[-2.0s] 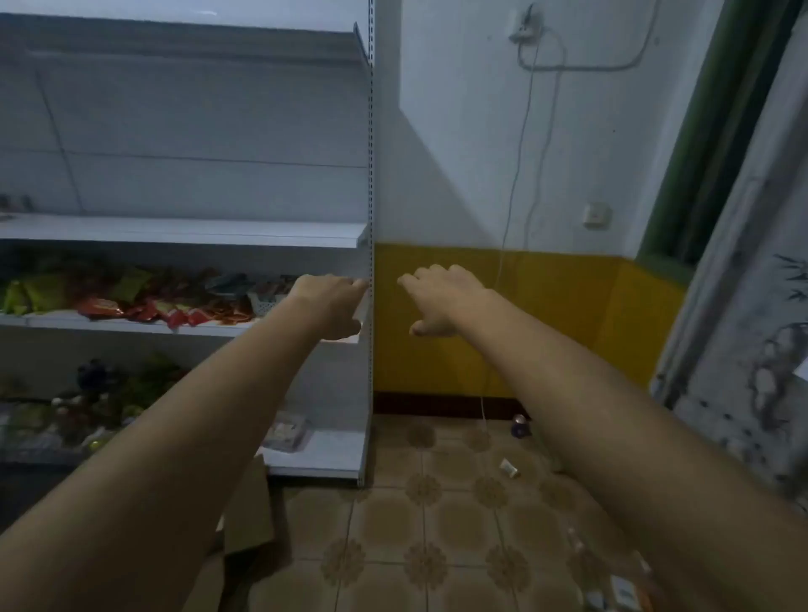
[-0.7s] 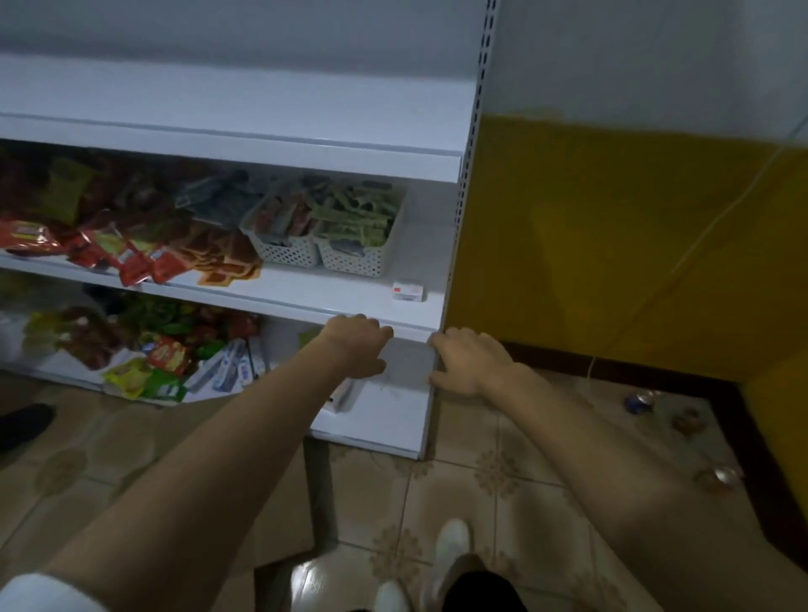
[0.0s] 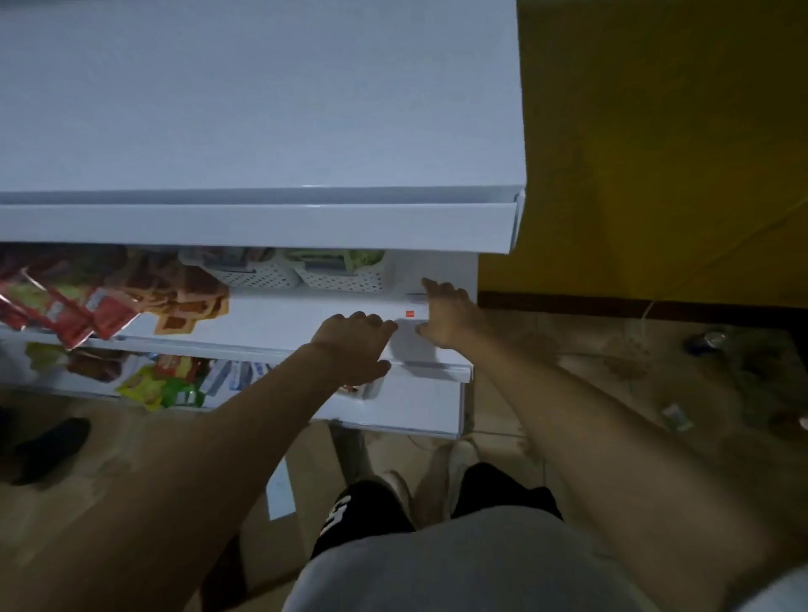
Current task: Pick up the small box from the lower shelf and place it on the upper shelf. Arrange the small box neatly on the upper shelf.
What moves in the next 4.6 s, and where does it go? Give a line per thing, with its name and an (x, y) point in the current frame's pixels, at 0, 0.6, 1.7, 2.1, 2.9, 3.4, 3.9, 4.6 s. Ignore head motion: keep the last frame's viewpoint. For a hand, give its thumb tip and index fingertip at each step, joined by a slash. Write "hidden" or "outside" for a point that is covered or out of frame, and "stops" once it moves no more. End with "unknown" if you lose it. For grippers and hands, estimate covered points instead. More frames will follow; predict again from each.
small white and red box: (415, 308) (499, 391) hidden hidden hidden hidden hidden hidden
left hand: (393, 356)/(398, 313) (459, 386)/(475, 364) unknown
right hand: (418, 324)/(425, 279) (480, 400)/(507, 390) unknown

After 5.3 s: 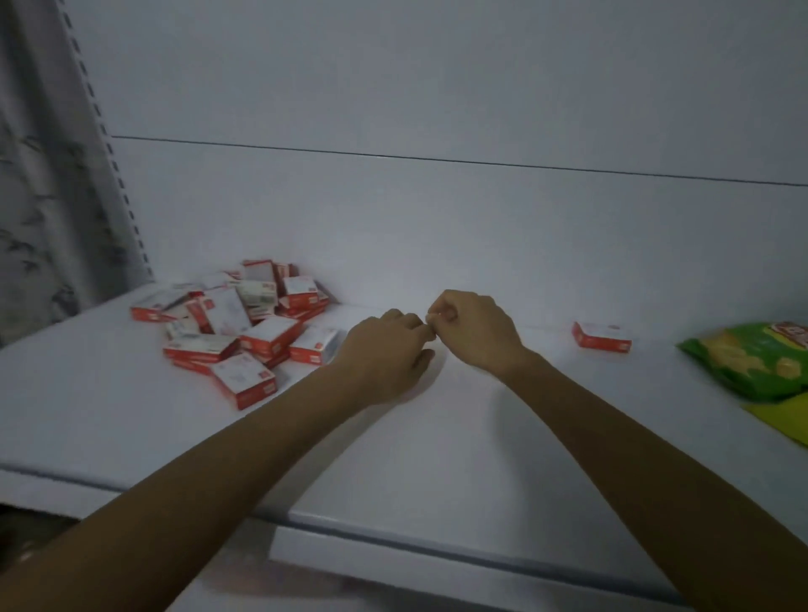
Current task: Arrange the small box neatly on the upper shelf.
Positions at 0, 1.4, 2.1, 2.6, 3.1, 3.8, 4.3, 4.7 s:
small white and red box: (316, 344) (354, 328) (505, 323) (558, 339) (552, 354) (563, 331) stops
left hand: (433, 343)/(436, 323) (289, 327)/(306, 294) (523, 288)/(531, 297) (571, 318)/(560, 305) (582, 346)/(562, 348) (595, 361)/(578, 336) (590, 356)/(580, 322) (445, 360)/(442, 309)
right hand: (431, 312)/(429, 313) (320, 356)/(334, 292) (524, 348)/(547, 269) (572, 360)/(584, 305) (596, 350)/(608, 304) (594, 363)/(599, 326) (585, 366)/(589, 332) (442, 378)/(447, 338)

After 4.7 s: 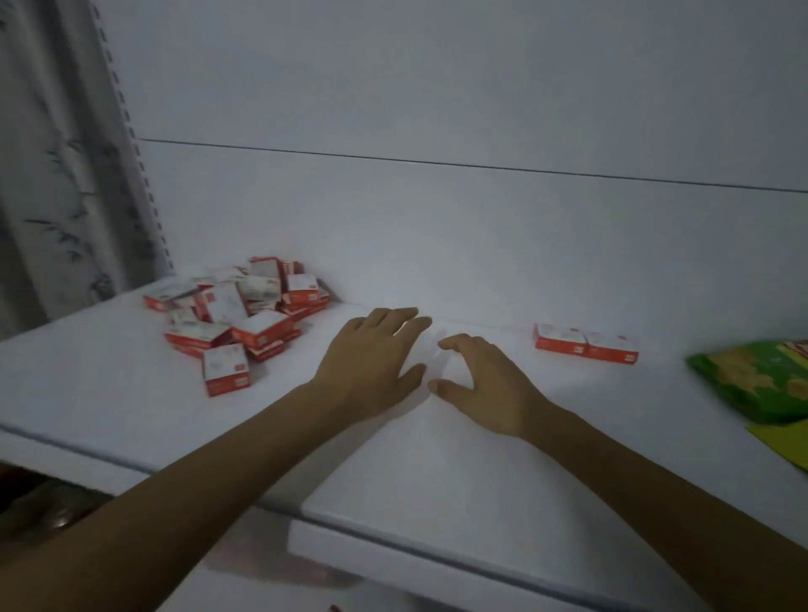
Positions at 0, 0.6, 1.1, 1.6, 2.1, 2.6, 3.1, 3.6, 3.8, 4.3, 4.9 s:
small white and red box: (226, 368) (237, 367) (246, 365) (248, 367) (342, 380) (628, 375) (624, 389) (623, 365) stops
left hand: (427, 360)/(429, 310) (193, 371)/(200, 333) (190, 369)/(205, 342) (189, 375)/(195, 335) (281, 376)/(287, 326) (587, 371)/(578, 304) (611, 378)/(595, 339) (612, 388)/(593, 347) (613, 388)/(593, 351) (605, 385)/(588, 351) (374, 358)/(374, 318)
right hand: (424, 378)/(435, 339) (193, 386)/(231, 351) (224, 382)/(229, 334) (221, 383)/(217, 345) (330, 384)/(331, 355) (625, 397)/(634, 363) (638, 365)/(640, 366) (619, 401)/(607, 357) (626, 396)/(603, 360) (618, 394)/(607, 374) (390, 373)/(385, 339)

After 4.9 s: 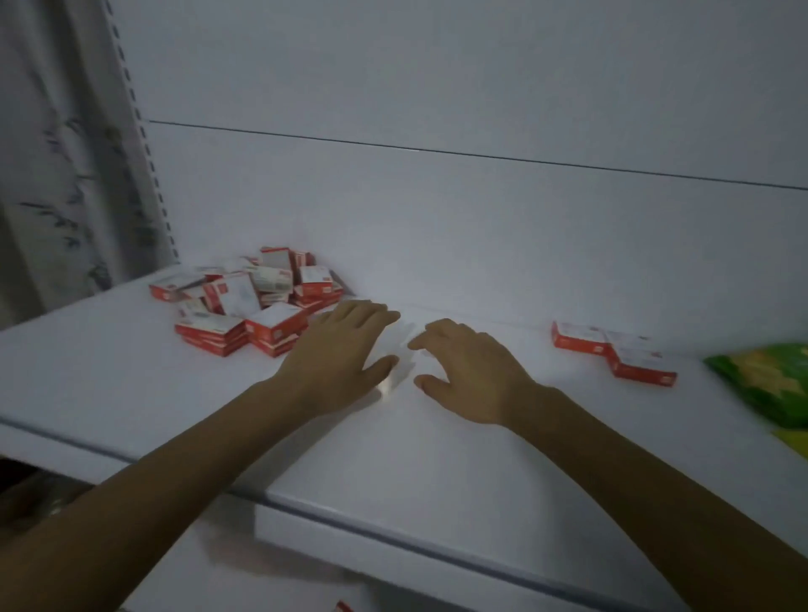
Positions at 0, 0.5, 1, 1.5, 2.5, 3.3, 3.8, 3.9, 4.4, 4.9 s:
small white and red box: (276, 322) (282, 332) (327, 342) (299, 353) (568, 380) (593, 354) (598, 355) (597, 354) (582, 354) (582, 354)
left hand: (396, 355)/(394, 314) (249, 376)/(247, 326) (255, 379)/(257, 316) (260, 384)/(267, 323) (571, 380)/(575, 356) (603, 371)/(594, 359) (627, 386)/(595, 355) (625, 387)/(600, 349) (537, 368)/(545, 327) (262, 345)/(271, 312)
right hand: (412, 371)/(406, 336) (261, 350)/(275, 314) (311, 345)/(316, 334) (278, 358)/(294, 320) (610, 376)/(620, 350) (632, 374)/(650, 337) (638, 364)/(649, 333) (637, 364)/(649, 335) (558, 350)/(572, 326) (287, 348)/(306, 310)

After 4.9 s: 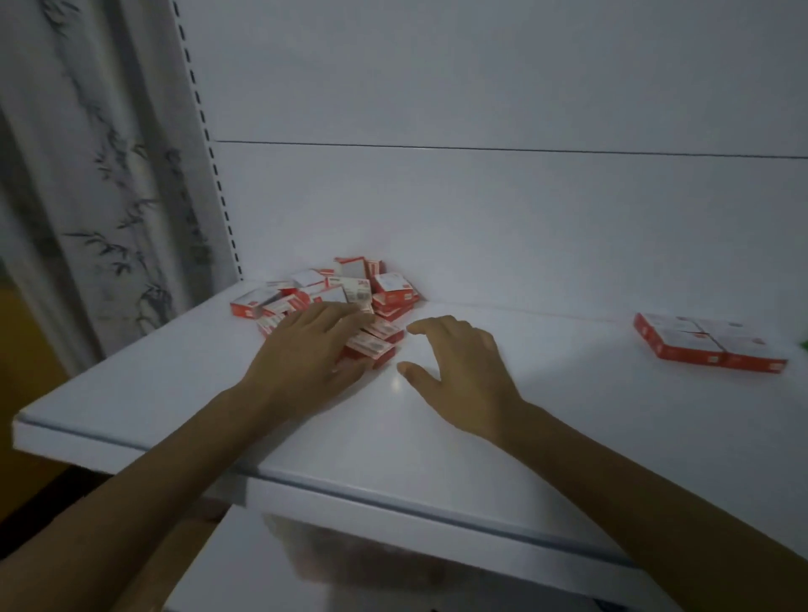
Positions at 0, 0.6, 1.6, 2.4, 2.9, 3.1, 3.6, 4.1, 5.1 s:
small red-edged staple box: (370, 347) (367, 348) (347, 330) (394, 371) (567, 370) (565, 349) (566, 319) (559, 315) (570, 318)
left hand: (370, 356)/(365, 323) (331, 359)/(335, 333) (329, 348)/(324, 304) (358, 388)/(365, 369) (550, 362)/(548, 347) (567, 356)/(564, 330) (550, 348)/(541, 327) (547, 343)/(541, 314) (310, 371)/(296, 320)
right hand: (398, 359)/(406, 319) (353, 356)/(366, 334) (335, 347)/(352, 290) (395, 375)/(398, 363) (569, 370)/(568, 341) (570, 361)/(568, 346) (559, 333)/(567, 310) (552, 330)/(555, 299) (319, 375)/(320, 340)

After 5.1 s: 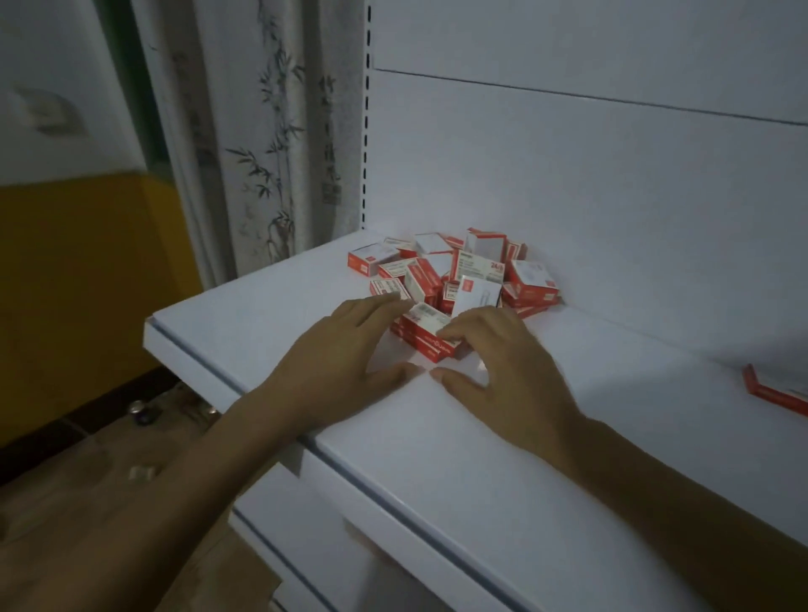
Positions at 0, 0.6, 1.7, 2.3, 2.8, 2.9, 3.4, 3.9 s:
small red-edged staple box: (432, 324) (449, 335) outside outside (764, 417) (745, 398) (728, 371) (749, 367)
left hand: (422, 362)/(420, 296) (416, 360)/(415, 302) outside outside (753, 416)/(769, 383) (731, 397)/(754, 365) (710, 377)/(706, 365) (729, 378)/(730, 366)
right hand: (430, 368)/(439, 327) (474, 320)/(463, 325) outside outside outside (804, 466)/outside (791, 426)/(796, 403) (777, 420)/(780, 395)

